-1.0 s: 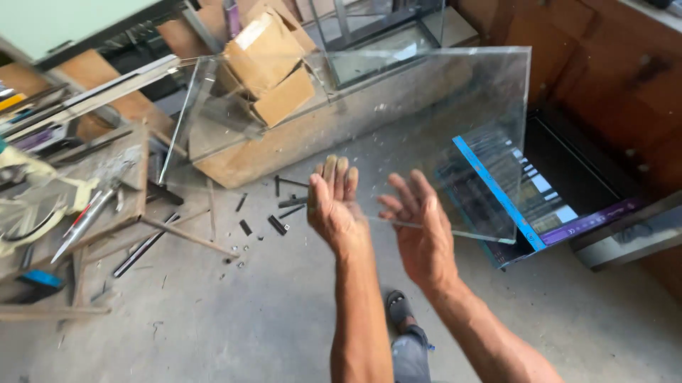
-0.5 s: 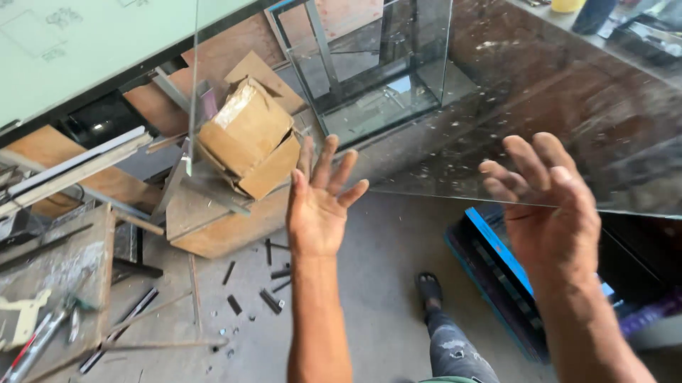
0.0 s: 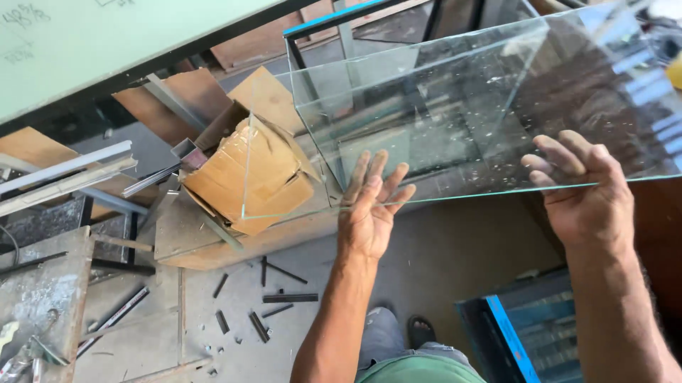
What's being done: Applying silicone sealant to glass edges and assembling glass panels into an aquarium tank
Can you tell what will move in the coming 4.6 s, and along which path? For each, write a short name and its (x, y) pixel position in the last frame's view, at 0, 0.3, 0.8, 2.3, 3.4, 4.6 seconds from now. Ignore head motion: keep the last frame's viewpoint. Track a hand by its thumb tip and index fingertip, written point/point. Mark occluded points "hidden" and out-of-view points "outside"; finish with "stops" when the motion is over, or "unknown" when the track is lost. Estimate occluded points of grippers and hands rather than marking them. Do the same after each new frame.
clear rectangular glass panel: (464, 117) (421, 57) (424, 30) (431, 27) (410, 37) (390, 48)
left hand: (378, 181)/(367, 153) (373, 110)/(363, 94) (382, 75)/(369, 63) (382, 68)/(367, 66) (390, 57)/(377, 56) (391, 48)/(383, 50)
right hand: (598, 147)/(561, 135) (533, 67)/(519, 67) (510, 30)/(507, 29) (505, 17)/(498, 22) (523, 43)/(509, 40) (469, 42)/(457, 48)

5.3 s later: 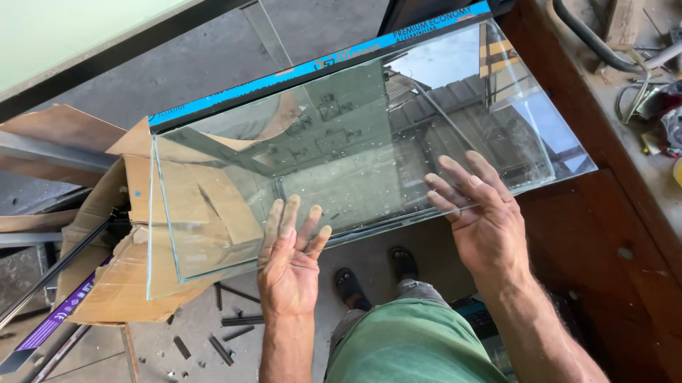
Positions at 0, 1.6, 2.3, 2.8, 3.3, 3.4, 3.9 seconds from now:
clear rectangular glass panel: (357, 160) (285, 178) (290, 182) (332, 150) (344, 156) (348, 154) (362, 154)
left hand: (291, 231)/(279, 204) (297, 214)/(297, 182) (303, 220)/(315, 203) (306, 240)/(333, 241) (294, 242)/(316, 251) (292, 241)/(312, 251) (288, 243)/(307, 253)

